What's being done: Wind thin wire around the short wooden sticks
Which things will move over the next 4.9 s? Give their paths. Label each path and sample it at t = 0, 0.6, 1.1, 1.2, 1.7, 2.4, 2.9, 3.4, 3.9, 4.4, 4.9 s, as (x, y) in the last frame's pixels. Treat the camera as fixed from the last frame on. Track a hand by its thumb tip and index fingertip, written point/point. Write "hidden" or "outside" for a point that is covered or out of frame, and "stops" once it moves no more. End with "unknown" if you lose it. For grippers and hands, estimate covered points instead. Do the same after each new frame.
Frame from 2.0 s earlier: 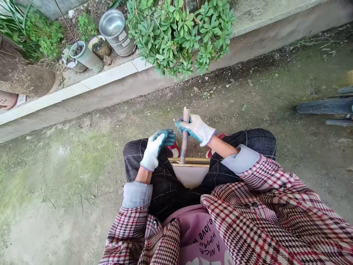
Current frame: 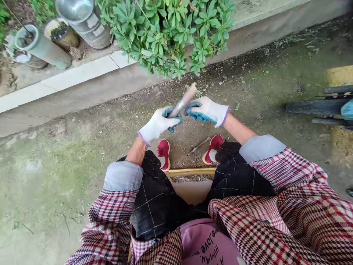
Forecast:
thick wooden stick wound with wire: (180, 107) (185, 110) (187, 124) (186, 120) (180, 124) (182, 126) (177, 121) (176, 111) (185, 122) (181, 123) (176, 123)
left hand: (179, 121)/(178, 120) (184, 119)/(183, 120) (179, 128)/(178, 128) (183, 125)/(180, 126) (172, 127)/(172, 128) (174, 131)/(174, 132) (169, 124)/(170, 126) (177, 124)/(178, 124) (180, 128)/(179, 130) (172, 128)/(173, 130) (167, 125)/(168, 127)

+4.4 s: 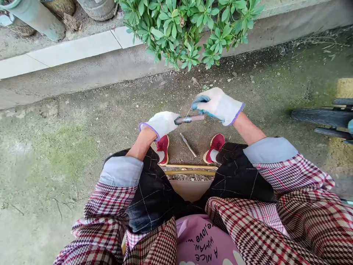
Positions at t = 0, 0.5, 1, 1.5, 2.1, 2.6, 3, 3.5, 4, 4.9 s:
thick wooden stick wound with wire: (185, 119) (180, 118) (179, 109) (184, 103) (189, 117) (180, 118) (186, 118) (182, 105) (188, 118) (184, 107)
left hand: (176, 124)/(176, 125) (171, 120)/(171, 122) (173, 116)/(173, 118) (182, 116)/(182, 116) (181, 123)/(181, 123) (170, 120)/(172, 121) (178, 123)/(178, 125) (179, 119)/(179, 120) (179, 123)/(179, 124) (179, 118)/(179, 117)
right hand: (194, 107)/(193, 111) (189, 118)/(189, 121) (185, 122)/(187, 126) unknown

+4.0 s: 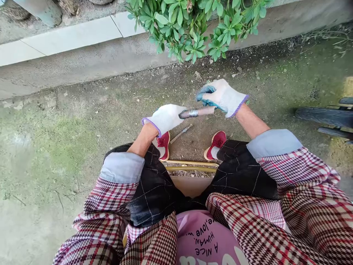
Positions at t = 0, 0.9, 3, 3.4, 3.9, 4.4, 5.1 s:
thick wooden stick wound with wire: (191, 113) (188, 101) hidden (190, 114) (182, 100) (191, 117) (185, 98)
right hand: (199, 99)/(199, 103) (192, 108)/(196, 110) (190, 113)/(193, 115) (194, 106)/(196, 107) (184, 113)/(189, 114) (195, 107)/(196, 110) (187, 103)/(189, 107)

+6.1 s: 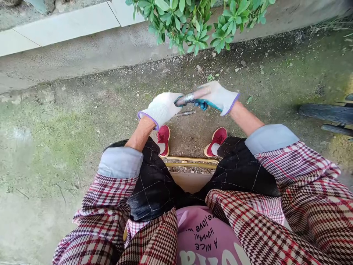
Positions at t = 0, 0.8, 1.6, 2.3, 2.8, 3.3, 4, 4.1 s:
thick wooden stick wound with wire: (187, 99) (188, 94) (189, 95) (186, 104) (185, 110) (182, 90) (187, 93) (185, 91)

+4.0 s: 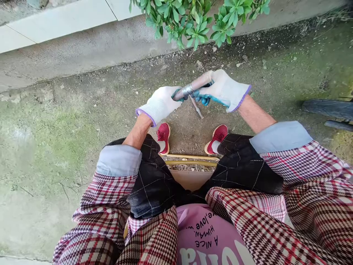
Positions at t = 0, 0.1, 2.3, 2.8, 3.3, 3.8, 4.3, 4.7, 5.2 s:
thick wooden stick wound with wire: (187, 90) (185, 87) (186, 88) (189, 111) (181, 86) (190, 102) (180, 89) (172, 73) (160, 66)
left hand: (180, 102)/(181, 101) (178, 100)/(179, 99) (180, 102)/(182, 99) (176, 110)/(179, 111) (173, 98)/(174, 98) (182, 109)/(182, 108) (171, 95)/(172, 96) (173, 93)/(176, 90) (173, 84)/(170, 79)

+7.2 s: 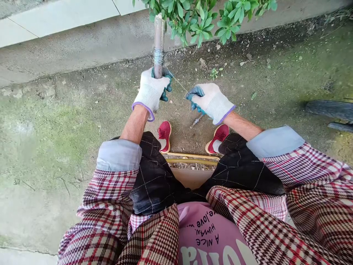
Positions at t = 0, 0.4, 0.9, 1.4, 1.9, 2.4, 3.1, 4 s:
thick wooden stick wound with wire: (158, 57) (160, 57) (180, 94) (187, 85) (187, 102) (192, 101) (190, 84) (186, 83)
left hand: (172, 81)/(172, 72) (171, 81)/(173, 72) (171, 101)/(172, 101) (180, 102)/(182, 100) (175, 106)/(177, 106) (181, 114)/(188, 112) (186, 105)/(194, 100) (179, 100)/(181, 98)
right hand: (190, 99)/(190, 101) (192, 99)/(191, 104) (196, 96)/(194, 97) (196, 96)/(199, 101) (195, 102)/(199, 104) (195, 88)/(198, 92) (202, 90)/(202, 93) (189, 101)/(190, 104)

